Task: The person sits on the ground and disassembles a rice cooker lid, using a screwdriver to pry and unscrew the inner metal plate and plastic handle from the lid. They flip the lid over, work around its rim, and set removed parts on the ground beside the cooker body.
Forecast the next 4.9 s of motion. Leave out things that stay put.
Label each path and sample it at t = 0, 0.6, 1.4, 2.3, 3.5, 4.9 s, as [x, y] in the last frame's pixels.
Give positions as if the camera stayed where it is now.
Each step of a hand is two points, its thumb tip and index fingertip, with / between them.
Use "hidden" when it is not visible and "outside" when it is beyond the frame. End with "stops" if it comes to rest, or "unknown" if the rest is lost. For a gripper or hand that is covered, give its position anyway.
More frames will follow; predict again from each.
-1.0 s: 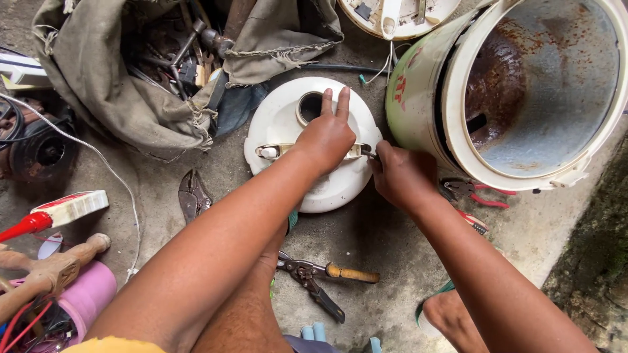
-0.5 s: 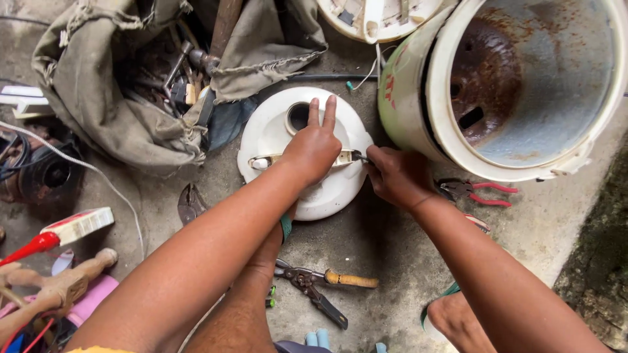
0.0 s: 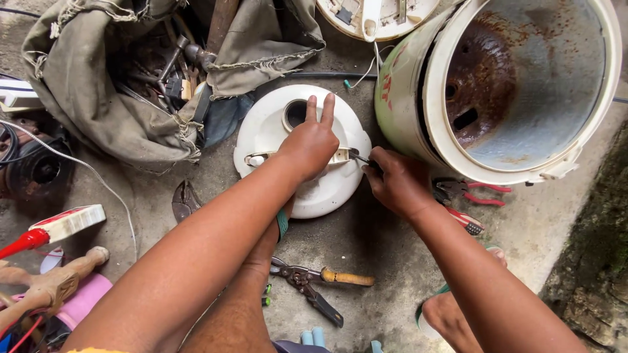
black-handled screwdriver: [372, 164] [350, 160] [356, 184] [351, 184] [361, 162] [367, 161]
left hand: [314, 152]/[313, 144] [313, 158]/[314, 145] [315, 150]/[319, 141] [323, 142]/[323, 132] [316, 147]/[318, 140] [323, 166]/[319, 149]
right hand: [365, 169]/[375, 166] [362, 164]/[361, 160] [345, 185]/[361, 195] [342, 186]/[356, 190] [358, 169]/[375, 165] [371, 166]/[377, 161]

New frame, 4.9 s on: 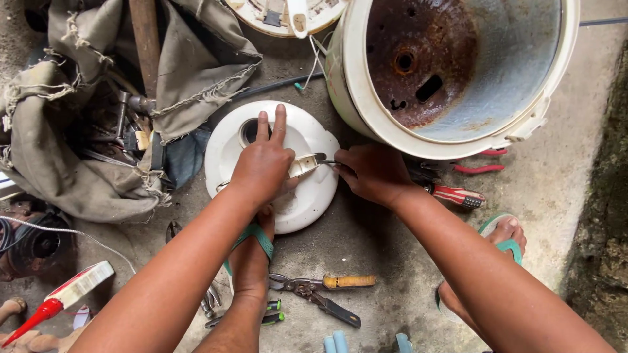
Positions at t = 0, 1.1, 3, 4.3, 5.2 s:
round white rice cooker lid: [272, 167] [269, 173] [268, 186] [279, 152] [274, 148]
black-handled screwdriver: [337, 165] [381, 233] [381, 233] [381, 233] [369, 233]
left hand: [289, 183]/[281, 167] [266, 193]/[260, 167] [266, 196]/[261, 181] [281, 177]/[274, 164] [286, 196]/[272, 183]
right hand: [336, 172]/[342, 164] [508, 236]/[503, 241] unknown

